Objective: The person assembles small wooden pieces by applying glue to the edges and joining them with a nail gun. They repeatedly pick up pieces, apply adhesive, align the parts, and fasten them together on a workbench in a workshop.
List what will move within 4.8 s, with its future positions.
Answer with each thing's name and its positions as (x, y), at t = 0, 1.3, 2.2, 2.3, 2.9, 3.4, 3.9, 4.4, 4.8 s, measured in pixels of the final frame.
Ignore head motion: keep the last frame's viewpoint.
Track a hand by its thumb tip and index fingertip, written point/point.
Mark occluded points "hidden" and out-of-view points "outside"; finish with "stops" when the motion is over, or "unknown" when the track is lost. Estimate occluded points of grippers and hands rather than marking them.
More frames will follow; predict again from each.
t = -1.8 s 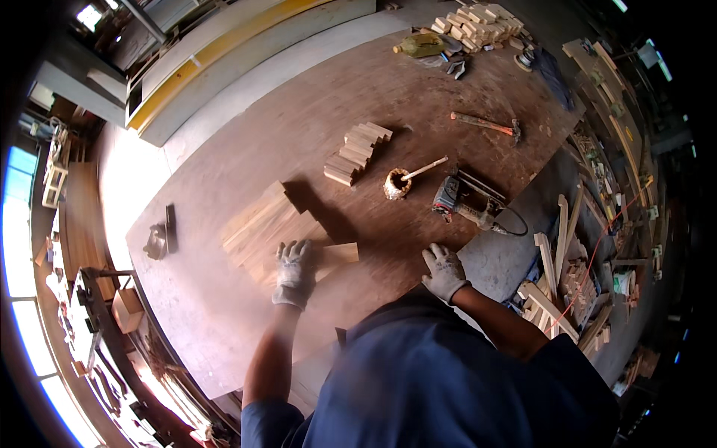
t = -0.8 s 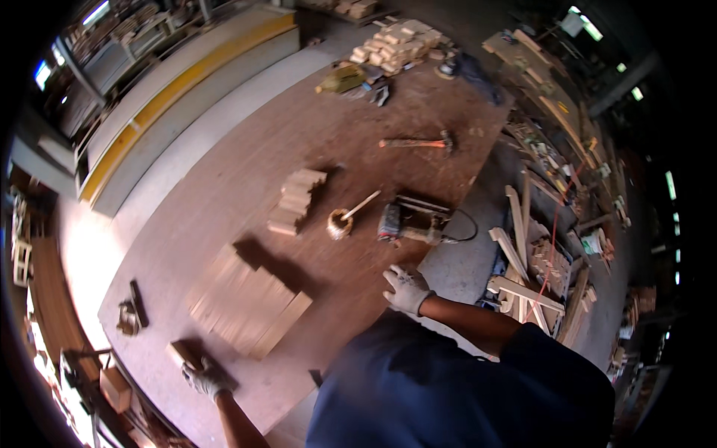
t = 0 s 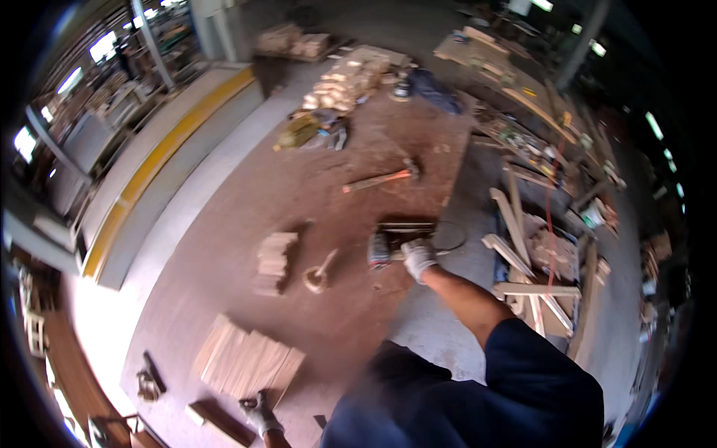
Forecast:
long plain wooden bar: (285, 379) (285, 383) (285, 407) (284, 399) (272, 375) (266, 377) (268, 384) (268, 387) (268, 379)
left hand: (259, 393)/(244, 394) (269, 402)/(264, 406) (292, 417)/(275, 407) (292, 408)/(275, 397) (255, 395)/(243, 386) (238, 398)/(238, 387) (236, 395)/(239, 382) (229, 402)/(233, 383) (231, 384)/(235, 379)
right hand: (406, 251)/(405, 251) (321, 367)/(315, 351) (317, 370)/(330, 372) (304, 369)/(317, 376) (309, 342)/(318, 355) (309, 363)/(298, 342) (314, 358)/(291, 357) (319, 352)/(292, 345) (307, 373)/(309, 359)

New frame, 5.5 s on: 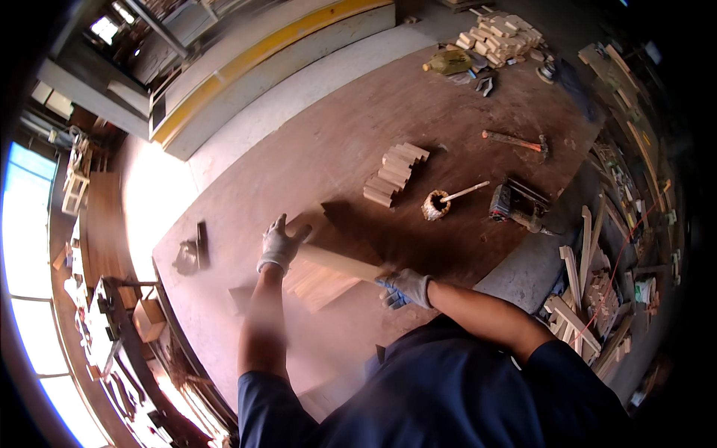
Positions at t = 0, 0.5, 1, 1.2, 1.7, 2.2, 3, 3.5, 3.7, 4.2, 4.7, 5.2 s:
long plain wooden bar: (336, 263) (366, 278) (404, 287) (402, 289) (399, 267) (418, 266) (412, 257) (410, 260) (410, 260) (405, 265) stops
small wooden block: (378, 198) (378, 198) (378, 198) (378, 198) (378, 198) (378, 198) (378, 198) (378, 198) (378, 198) (378, 198) (371, 199) (370, 213)
left hand: (309, 230)/(291, 216) (343, 243)/(317, 232) (385, 263)/(371, 248) (380, 256)/(380, 245) (372, 232)/(373, 219) (405, 271)/(412, 243) (396, 266)/(407, 249) (394, 268)/(403, 254) (393, 269)/(405, 249) (389, 223)/(363, 199) (389, 216)/(361, 201) (382, 221)/(364, 212)
right hand: (378, 278)/(380, 282) (404, 284)/(398, 284) (446, 303)/(435, 304) (425, 317)/(408, 324) (403, 305)/(398, 306) (423, 310)/(423, 302) (460, 296)/(465, 280) (460, 299)/(466, 276) (459, 304)/(468, 276) (459, 304)/(468, 275) (459, 307)/(468, 279) (408, 299)/(403, 299)

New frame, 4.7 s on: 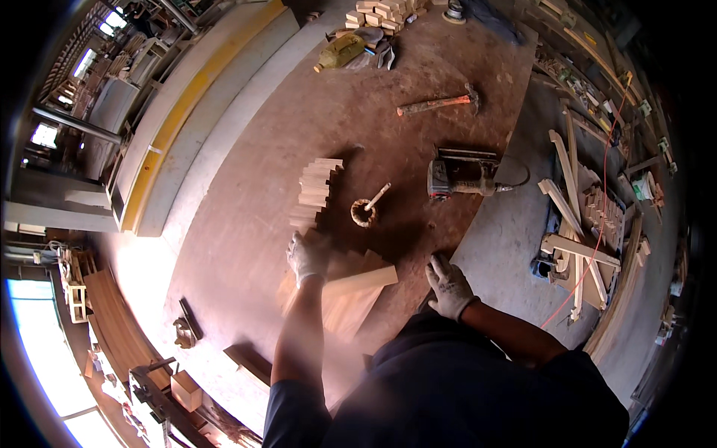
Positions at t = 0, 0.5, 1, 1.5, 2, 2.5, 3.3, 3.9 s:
small wooden block: (304, 230) (308, 244) (309, 226) (288, 238) (396, 302) (400, 292) (408, 286) (396, 275)
left hand: (328, 237)/(298, 233) (322, 245)/(305, 242) (322, 224)/(301, 210) (304, 229)/(282, 217) (410, 299)/(396, 272) (403, 295)/(404, 288) (415, 297)/(409, 276) (409, 287)/(405, 274)
right hand: (431, 298)/(430, 267) (372, 312)/(371, 311) (402, 306)/(399, 307) (419, 279)/(422, 286) (411, 274)/(398, 275) (420, 274)/(412, 279) (406, 296)/(403, 295) (398, 285)/(401, 281)

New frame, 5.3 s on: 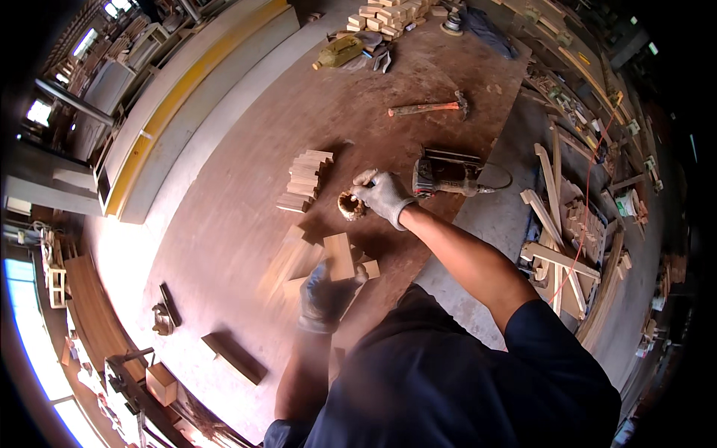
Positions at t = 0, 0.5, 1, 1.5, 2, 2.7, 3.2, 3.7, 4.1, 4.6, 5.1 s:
small wooden block: (338, 256) (335, 255) (330, 253) (326, 250) (334, 224) (348, 239) (345, 237) (347, 239) (344, 240) stops
wooden glue stick: (364, 187) (359, 184) (376, 176) (394, 179) (402, 187) (402, 202) (397, 224) (400, 223) (412, 209) (414, 209) (405, 218)
left hand: (352, 266)/(343, 246) (342, 261)/(344, 251) (327, 264)/(335, 252) (332, 255)/(332, 246) (332, 230)/(336, 221) (347, 249)/(348, 228) (339, 245)/(344, 229) (348, 248)/(347, 230) (348, 250)/(348, 233) (339, 252)/(343, 237) (339, 251)/(344, 238)
right hand: (354, 190)/(358, 184) (352, 187)/(357, 189) (373, 172)/(371, 178) (403, 163)/(397, 172) (420, 169)/(411, 179) (424, 186)/(414, 180) (418, 205)/(407, 209) (421, 204)/(410, 204) (433, 195)/(422, 192) (434, 195)/(423, 193) (425, 200)/(415, 197)

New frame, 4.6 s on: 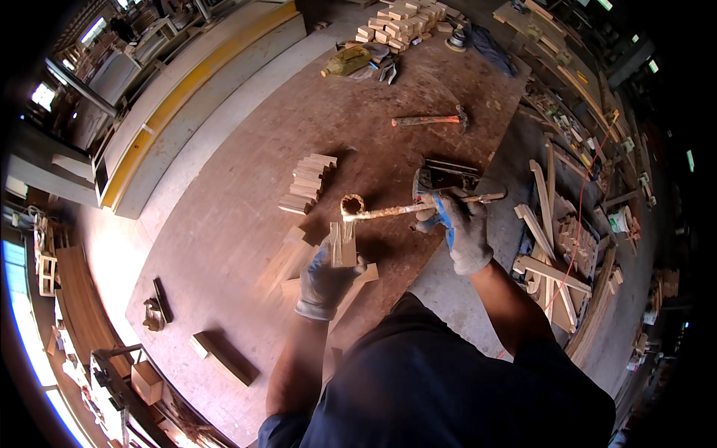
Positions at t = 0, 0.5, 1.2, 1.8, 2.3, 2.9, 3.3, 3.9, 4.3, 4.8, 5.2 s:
small wooden block: (343, 244) (344, 244) (338, 242) (334, 237) (332, 235) (332, 237) (333, 239) (330, 236) (329, 235) (328, 235) (336, 238)
wooden glue stick: (423, 206) (415, 215) (423, 221) (413, 231) (407, 249) (403, 263) (396, 267) (405, 260) (403, 262) (410, 278) (395, 273)
left hand: (342, 253)/(345, 238) (342, 252)/(346, 240) (343, 248)/(343, 236) (349, 249)/(341, 230) (354, 246)/(338, 228) (342, 246)/(339, 230) (335, 247)/(338, 234) (338, 246)/(335, 229) (345, 249)/(334, 229) (339, 245)/(332, 226) (336, 247)/(338, 230)
right hand: (438, 198)/(428, 196) (429, 203)/(419, 201) (434, 215)/(422, 210) (423, 233)/(414, 229) (411, 248)/(404, 245) (410, 260)/(400, 256) (404, 272)/(394, 266) (414, 268)/(402, 266) (414, 269)/(403, 266) (417, 277)/(409, 276) (405, 278)/(390, 275)

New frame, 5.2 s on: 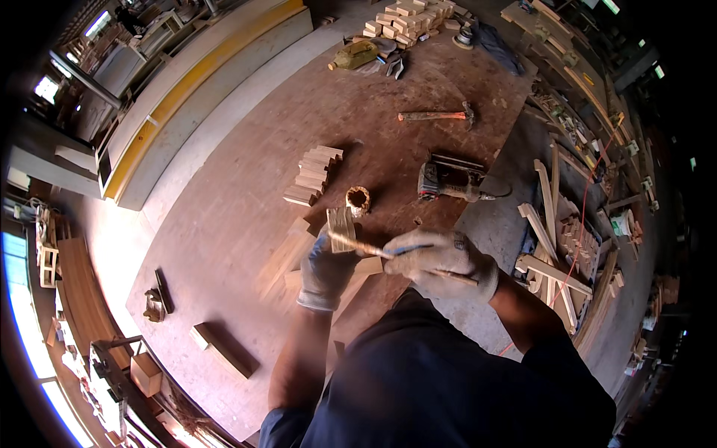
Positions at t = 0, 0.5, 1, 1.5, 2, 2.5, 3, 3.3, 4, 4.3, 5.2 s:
small wooden block: (341, 230) (339, 234) (336, 234) (338, 266) (351, 265) (362, 263) stops
wooden glue stick: (403, 261) (425, 199) (427, 184) (382, 179) stops
left hand: (341, 239)/(343, 222) (345, 241)/(345, 227) (354, 250)/(345, 232) (341, 274)/(331, 251) (344, 283)/(346, 252) (354, 275)/(361, 249) (355, 275)/(364, 248) (357, 275)/(364, 248) (362, 270)/(365, 251) stops
right hand: (411, 269)/(396, 266) (433, 210)/(421, 204) (429, 183)/(423, 179) (366, 193)/(368, 191) (373, 275)/(370, 253) (389, 285)/(386, 264) (387, 288)/(385, 269) (387, 287)/(385, 270) (386, 287)/(385, 271) (387, 287)/(385, 272) (366, 269)/(372, 265)

